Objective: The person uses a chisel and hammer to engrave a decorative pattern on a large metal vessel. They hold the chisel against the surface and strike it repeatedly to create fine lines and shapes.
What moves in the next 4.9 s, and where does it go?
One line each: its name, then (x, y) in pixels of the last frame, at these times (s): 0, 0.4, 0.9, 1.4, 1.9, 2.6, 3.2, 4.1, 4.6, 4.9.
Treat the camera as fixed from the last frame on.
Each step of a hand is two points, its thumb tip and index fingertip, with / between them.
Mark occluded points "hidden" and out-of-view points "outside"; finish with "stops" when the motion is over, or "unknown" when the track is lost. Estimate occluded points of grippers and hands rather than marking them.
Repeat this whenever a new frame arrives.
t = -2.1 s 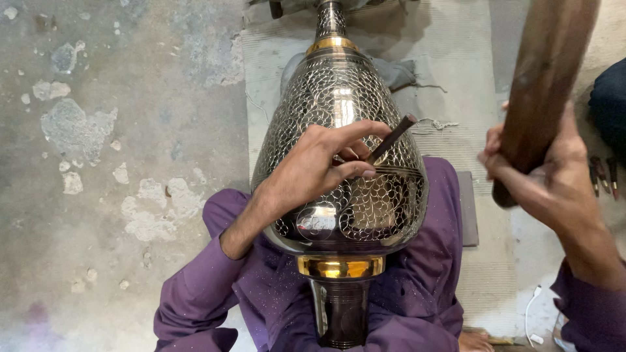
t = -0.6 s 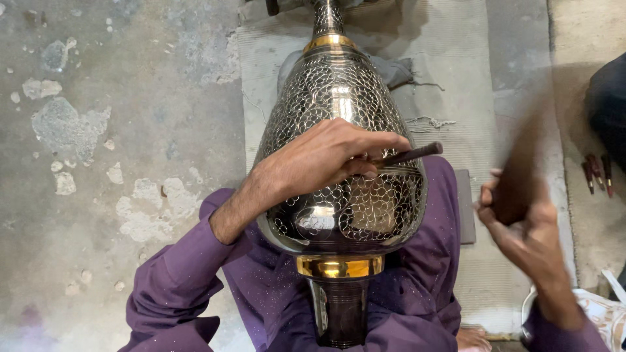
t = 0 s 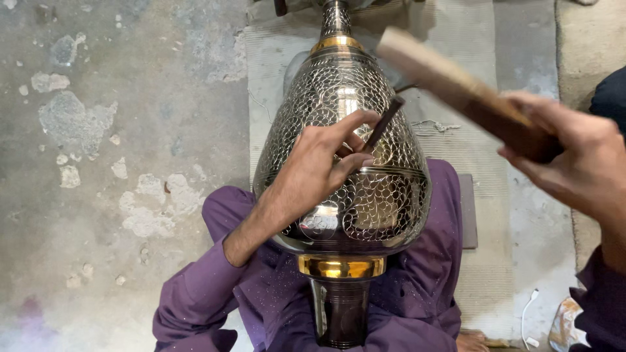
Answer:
dark metal chisel: (382, 124) (375, 123) (358, 125) (353, 126) (347, 124) (349, 119) (371, 120) (408, 163) (407, 189) (408, 195)
flat wooden mallet stick: (468, 95) (462, 59) (409, 48) (416, 71) (411, 76) (436, 22) (505, 38) (482, 108) (471, 208) (539, 235)
left hand: (365, 154)/(380, 121) (368, 156)/(375, 117) (363, 157)/(356, 124) (361, 154)/(352, 123) (359, 148)/(347, 120) (359, 148)/(350, 116) (364, 155)/(371, 110) (370, 173)/(404, 154) (369, 191)/(411, 177) (367, 178)/(407, 180)
right hand: (507, 152)/(510, 98) (519, 109)/(506, 45) (493, 84)/(460, 18) (508, 91)/(452, 37) (501, 95)/(453, 45) (500, 76)/(468, 16) (522, 95)/(512, 23) (513, 163)/(535, 117) (471, 235)/(494, 212) (477, 240)/(509, 229)

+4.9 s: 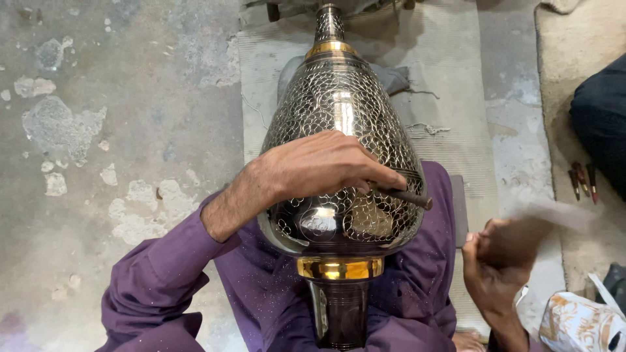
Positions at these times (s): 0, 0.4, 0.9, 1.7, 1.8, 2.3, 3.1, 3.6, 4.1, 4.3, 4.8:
dark metal chisel: (403, 196) (401, 191) (395, 178) (260, 133) (237, 161) (244, 157) (354, 118) (373, 134) (371, 131) (367, 129) (348, 117)
flat wooden mallet stick: (528, 233) (464, 211) (470, 206) (512, 248) (502, 260) (485, 250) (478, 138) (469, 107) (446, 114) (440, 104) (420, 76)
left hand: (363, 180)/(401, 181) (361, 182)/(396, 178) (361, 185)/(397, 167) (279, 165)/(267, 131) (260, 182)/(246, 152) (263, 181)/(246, 148) (342, 147)/(356, 104) (347, 153)/(373, 120) (349, 154)/(372, 119) (347, 158)/(366, 120) (344, 150)/(346, 113)
right hand: (470, 239)/(500, 227) (469, 240)/(487, 216) (479, 233)/(498, 211) (449, 248)/(464, 239) (436, 252)/(454, 245) (422, 241)/(432, 237) (469, 199)/(487, 161) (489, 169)/(514, 122) (498, 156)/(491, 103) (494, 149)/(485, 95) (497, 110)/(458, 52)

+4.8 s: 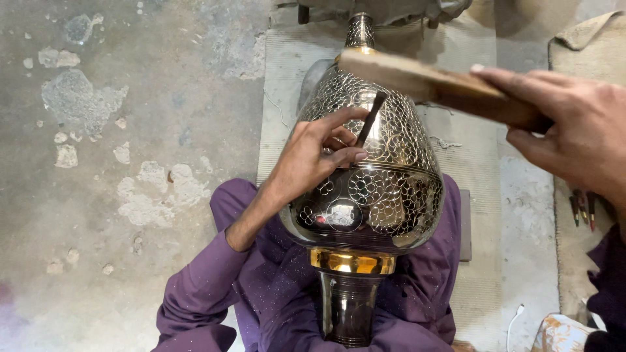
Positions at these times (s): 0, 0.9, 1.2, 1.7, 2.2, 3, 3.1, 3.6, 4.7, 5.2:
dark metal chisel: (370, 120) (395, 138) (396, 146) (402, 169) (401, 187) (390, 149) (385, 143) (344, 128) (381, 135) (392, 141)
flat wooden mallet stick: (442, 90) (462, 150) (478, 147) (549, 177) (519, 220) (477, 119) (526, 82) (462, 39) (464, 126) (471, 126)
left hand: (362, 151)/(368, 116) (373, 163)/(396, 127) (372, 169)/(398, 138) (372, 178)/(407, 160) (362, 182)/(403, 176) (364, 171)/(390, 139) (363, 167)/(382, 131) (351, 159)/(343, 122) (366, 164)/(380, 126) (369, 166)/(388, 132)
right hand: (513, 129)/(482, 70) (507, 193)/(499, 147) (522, 186)/(527, 141) (503, 194)/(523, 173) (492, 196)/(510, 184) (508, 154)/(517, 116) (494, 146)/(510, 115) (489, 92)/(462, 27) (511, 169)/(503, 119) (518, 170)/(512, 115)

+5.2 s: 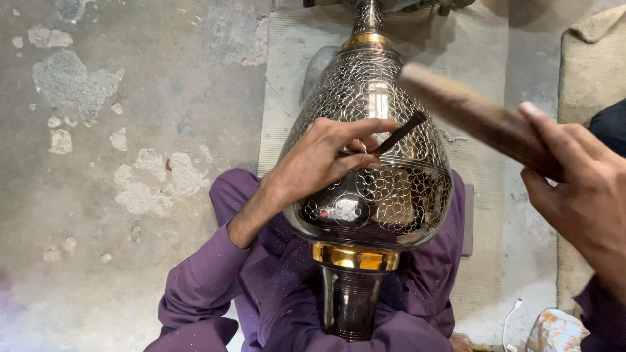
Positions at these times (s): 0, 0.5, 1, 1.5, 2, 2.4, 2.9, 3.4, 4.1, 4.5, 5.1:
dark metal chisel: (399, 134) (403, 153) (401, 158) (369, 124) (345, 127) (355, 125) (374, 125) (383, 132) (404, 162) (392, 145) (355, 132)
flat wooden mallet stick: (481, 120) (511, 135) (558, 126) (516, 52) (454, 24) (430, 71) (458, 98) (468, 99) (492, 140) (460, 123) (434, 36)
left hand: (374, 159)/(395, 125) (374, 174)/(406, 143) (369, 176)/(399, 150) (367, 159)/(369, 122) (355, 156)/(342, 121) (363, 160)/(354, 124) (371, 158)/(375, 115) (370, 160)/(381, 125) (376, 180)/(409, 154) (370, 169)/(390, 136) (360, 164)/(353, 128)
right hand: (526, 167)/(525, 110) (524, 165)/(542, 129) (513, 158)/(547, 124) (508, 110)/(515, 46) (486, 70)/(454, 8) (518, 91)/(467, 41) (510, 143)/(489, 84) (524, 141)/(515, 84) (517, 162)/(532, 126) (517, 145)/(519, 104) (495, 84)/(464, 18)

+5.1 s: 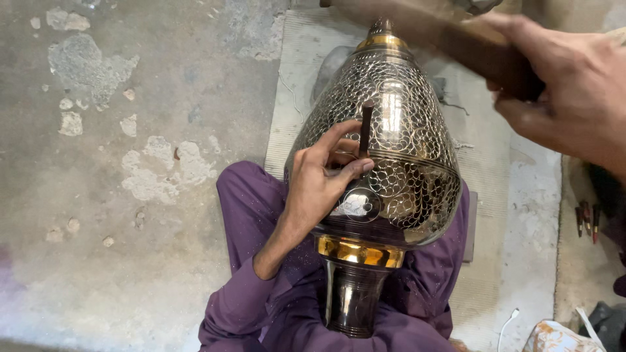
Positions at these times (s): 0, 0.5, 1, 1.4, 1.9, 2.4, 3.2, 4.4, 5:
dark metal chisel: (365, 132) (344, 136) (372, 131) (380, 132) (398, 146) (407, 164) (342, 147) (365, 137) (371, 138)
flat wooden mallet stick: (450, 41) (415, 35) (440, 115) (509, 69) (546, 91) (539, 108) (379, 100) (416, 93) (478, 67)
left hand: (368, 164)/(363, 127) (360, 164)/(343, 131) (374, 167)/(371, 126) (375, 168)/(378, 129) (376, 172)/(394, 136) (380, 184)/(409, 153) (360, 173)/(342, 143) (371, 168)/(362, 131) (374, 172)/(369, 132)
right hand: (507, 92)/(481, 26) (485, 85)/(454, 13) (505, 138)/(466, 96) (514, 127)/(519, 54) (511, 156)/(531, 116) (512, 164)/(529, 144) (476, 101)/(420, 68) (507, 111)/(461, 56) (501, 120)/(501, 66)

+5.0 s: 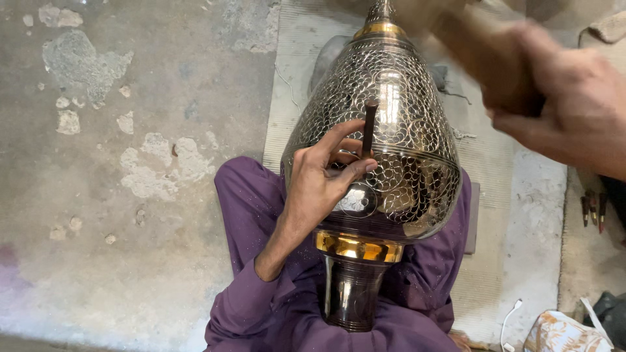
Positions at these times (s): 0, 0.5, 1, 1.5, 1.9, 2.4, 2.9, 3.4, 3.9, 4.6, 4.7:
dark metal chisel: (369, 130) (389, 144) (402, 153) (394, 175) (366, 135) (390, 145) (364, 139) (344, 141) (348, 134) (352, 137) (353, 138)
flat wooden mallet stick: (479, 54) (515, 66) (506, 140) (465, 187) (522, 103) (574, 88) (430, 49) (348, 46) (402, 78) (367, 52) (381, 69)
left hand: (372, 165)/(367, 125) (376, 173)/(388, 133) (377, 177)/(400, 144) (380, 191)/(411, 179) (368, 167)/(365, 120) (371, 171)/(389, 133) (367, 169)/(363, 135) (362, 169)/(348, 138) (365, 161)/(348, 129) (367, 169)/(354, 136) (368, 168)/(354, 135)
right hand: (504, 109)/(503, 52) (488, 137)/(510, 84) (522, 190)/(536, 150) (510, 194)/(523, 181) (512, 193)/(556, 136) (529, 164)/(563, 98) (501, 124)/(476, 37) (452, 97)/(403, 14) (479, 114)/(465, 49) (487, 87)/(447, 16) (493, 87)/(442, 22)

